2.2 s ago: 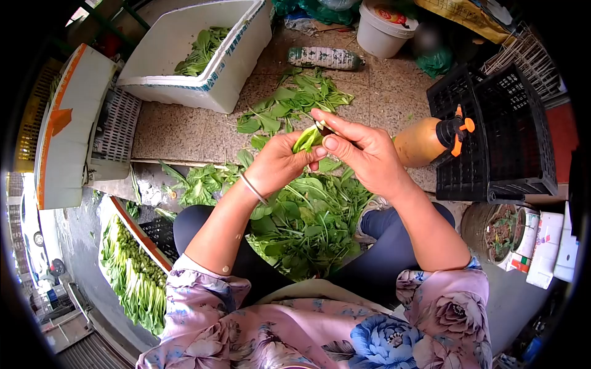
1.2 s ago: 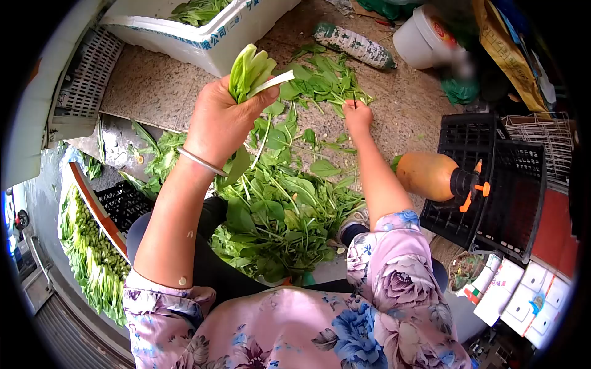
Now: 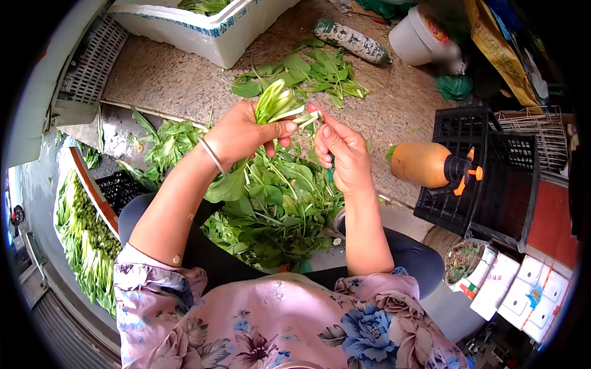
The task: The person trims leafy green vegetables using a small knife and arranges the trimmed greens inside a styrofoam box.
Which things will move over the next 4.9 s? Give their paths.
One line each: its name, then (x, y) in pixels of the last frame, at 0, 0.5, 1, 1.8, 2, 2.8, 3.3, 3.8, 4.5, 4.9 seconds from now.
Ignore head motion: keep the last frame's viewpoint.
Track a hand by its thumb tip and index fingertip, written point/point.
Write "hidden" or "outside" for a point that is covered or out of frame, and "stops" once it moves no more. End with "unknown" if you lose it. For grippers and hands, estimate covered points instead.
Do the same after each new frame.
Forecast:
small knife with green handle: (328, 157) (302, 86) (304, 98) (312, 144) (314, 142) (346, 94) (351, 89) (356, 83) hidden hidden
bunch of trimmed leafy greens: (266, 118) (209, 96) (218, 104) (255, 132) (258, 128) (256, 107) (274, 110) (276, 103) (276, 93) (280, 94)
leafy green stalk: hidden hidden hidden hidden hidden (311, 61) (311, 61) (311, 61) (305, 72) (308, 69)
left hand: (299, 125)/(295, 128) (228, 83)/(233, 88) (239, 91)/(241, 90) (282, 121)/(286, 122) (287, 118)/(291, 117) (287, 102)/(284, 103) (292, 121)/(287, 109) (292, 110)/(289, 103) (300, 101)/(287, 91) (296, 101)/(286, 92)
right hand: (324, 126)/(310, 109) (293, 86)/(304, 84) (269, 108)/(276, 106) (308, 125)/(291, 106) (304, 123)/(286, 106) (337, 96)/(341, 99) (328, 80)/(321, 82) (356, 90)/(357, 87) (341, 71)/(342, 81) (339, 72)/(342, 70)

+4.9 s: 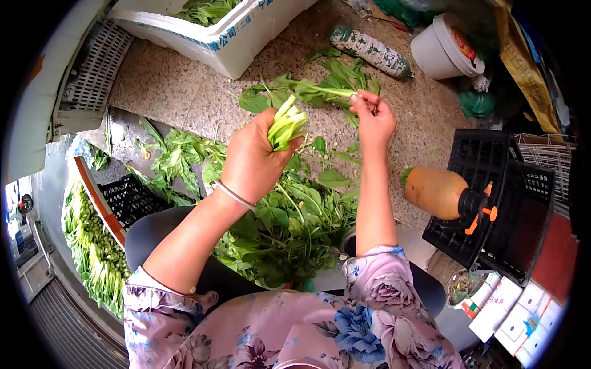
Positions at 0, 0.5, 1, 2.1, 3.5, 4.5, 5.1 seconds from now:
small knife with green handle: hidden (351, 197) (330, 164) (392, 118) (411, 255) (425, 211) (409, 215)
bunch of trimmed leafy greens: (283, 131) (287, 165) (276, 164) (279, 145) (333, 222) (339, 223) (341, 228)
leafy green stalk: (319, 91) (313, 163) (302, 152) hidden hidden hidden hidden
left hand: (300, 140)/(290, 128) (324, 173)/(320, 160) (314, 165)/(313, 156) (309, 164)/(299, 146) (368, 231)/(366, 207) (380, 232)/(373, 213) (378, 244)/(377, 184)
right hand: (355, 95)/(359, 93) (351, 168)/(333, 135) (326, 161)/(313, 137) (382, 102)/(380, 103) (415, 225)/(394, 195) (410, 216)/(413, 176) (380, 215)/(382, 198)

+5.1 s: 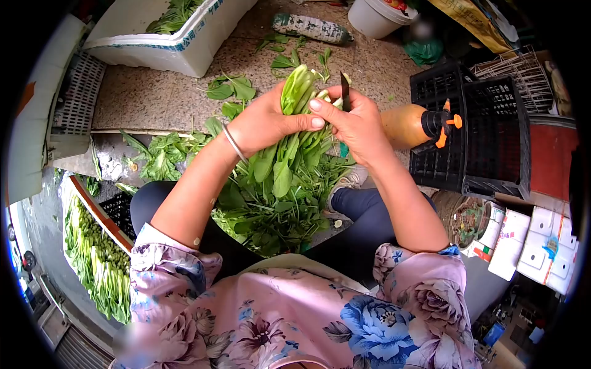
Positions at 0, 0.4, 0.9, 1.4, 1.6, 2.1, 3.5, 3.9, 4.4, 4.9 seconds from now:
small knife with green handle: (345, 100) (354, 100) (351, 102) (355, 106) (345, 129) (344, 113) (349, 106) (366, 154) (348, 68) hidden
bunch of trimmed leafy greens: (294, 127) (296, 134) (304, 132) (296, 148) (298, 168) (294, 159) (283, 175) (257, 155) (225, 131) (205, 127)
left hand: (325, 124)/(314, 91) (324, 132)/(324, 108) (325, 128)/(313, 102) (323, 147)/(321, 116) (323, 187)/(340, 153) (325, 162)/(324, 149) (317, 178)/(318, 167) (297, 168)/(289, 150) (262, 140)/(269, 123) (243, 126)/(246, 112)
right hand: (317, 102)/(320, 97) (322, 107)/(326, 99) (321, 110)/(324, 105) (324, 125)/(318, 110) (319, 155)/(312, 135) (316, 119)/(311, 99) (333, 98)/(317, 104) (347, 129)/(349, 136) (349, 73)/(351, 70) (265, 42)/(258, 38)

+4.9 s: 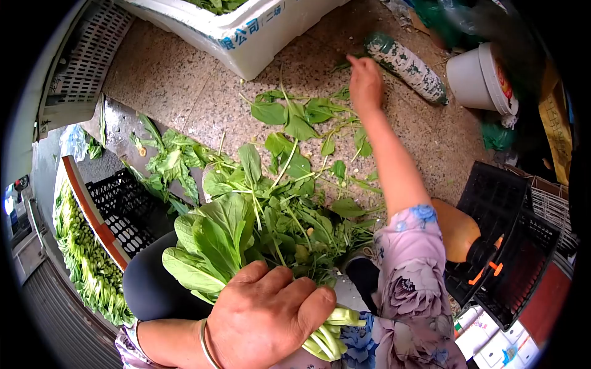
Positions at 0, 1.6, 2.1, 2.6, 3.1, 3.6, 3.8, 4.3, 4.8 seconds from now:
small knife with green handle: hidden hidden hidden hidden (313, 251) (317, 261) (334, 239) (194, 42) (202, 68)
bunch of trimmed leafy greens: (254, 281) (275, 357) (209, 321) (192, 335) (61, 339) (69, 256) (56, 275) (50, 282) hidden
white styrofoam box with blue print: (231, 20) (231, 20) (231, 20) (231, 20) (231, 20) (231, 20) (231, 20) outside (173, 2)
left hand: (314, 311)/(325, 295) (301, 339)/(316, 332) (272, 334)/(281, 319) (280, 327)/(285, 320) unknown
right hand: (354, 68)/(348, 58) (305, 186)/(304, 178) (278, 108)/(272, 99) (276, 265)/(272, 257) (315, 260)/(318, 250) (318, 269)/(319, 262) (328, 249)/(335, 240) (193, 71)/(205, 20) (221, 81)/(214, 52)

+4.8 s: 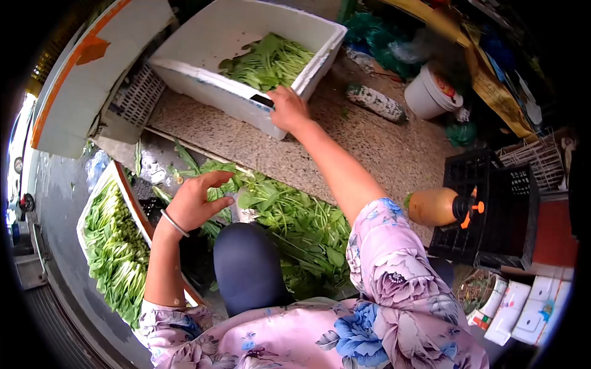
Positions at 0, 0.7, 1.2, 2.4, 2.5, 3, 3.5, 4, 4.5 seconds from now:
small knife with green handle: (264, 101) (273, 233) (264, 252) (271, 114) (263, 96) (266, 97) hidden hidden hidden
white styrofoam box with blue print: (249, 63) (225, 139) (233, 145) (244, 143) stops
large bundle of leafy greens: (268, 65) (255, 148) (247, 156) (234, 158) (236, 158) (244, 152) stops
left hand: (230, 201)/(230, 176) (226, 182)/(221, 172) (224, 183)/(206, 188) (236, 177)/(228, 189) (237, 175)/(224, 183) (219, 165)/(216, 194) (221, 166)/(223, 183) (212, 164)/(222, 173) (207, 155)/(223, 155)
right hand: (275, 109)/(270, 94) (283, 233)/(271, 214) (271, 253)/(256, 234) (261, 125)/(265, 113) (251, 109)/(268, 101) (252, 105)/(279, 97) (252, 113)/(277, 103) (249, 114)/(275, 104) (257, 109)/(269, 107)

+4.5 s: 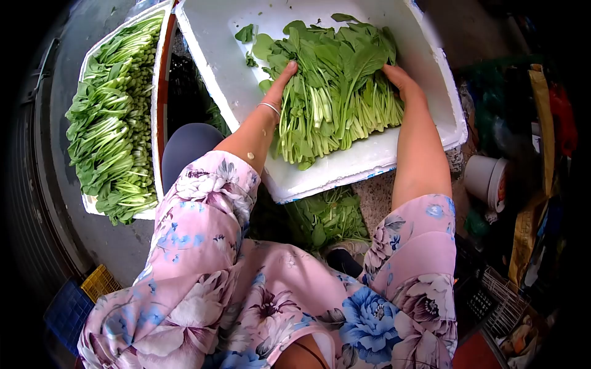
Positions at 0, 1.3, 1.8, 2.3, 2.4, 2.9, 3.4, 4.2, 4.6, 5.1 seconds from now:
small knife with green handle: hidden hidden hidden hidden hidden (493, 138) (312, 91) (420, 166) (461, 208) (366, 224)
large bundle of leafy greens: (332, 90) (424, 78) (505, 229) (436, 186) (425, 176) stops
small handful of leafy stalks: hidden hidden (311, 90) (311, 90) (311, 90) (311, 90) (301, 85) (429, 113) hidden hidden
left hand: (296, 61)/(305, 71) outside (507, 220)/(504, 208) (417, 175)/(420, 182) (407, 166)/(408, 172) (400, 170)/(363, 170) (382, 186)/(371, 187) (373, 182)/(374, 181) (375, 187)/(372, 185) (376, 182)/(373, 182)

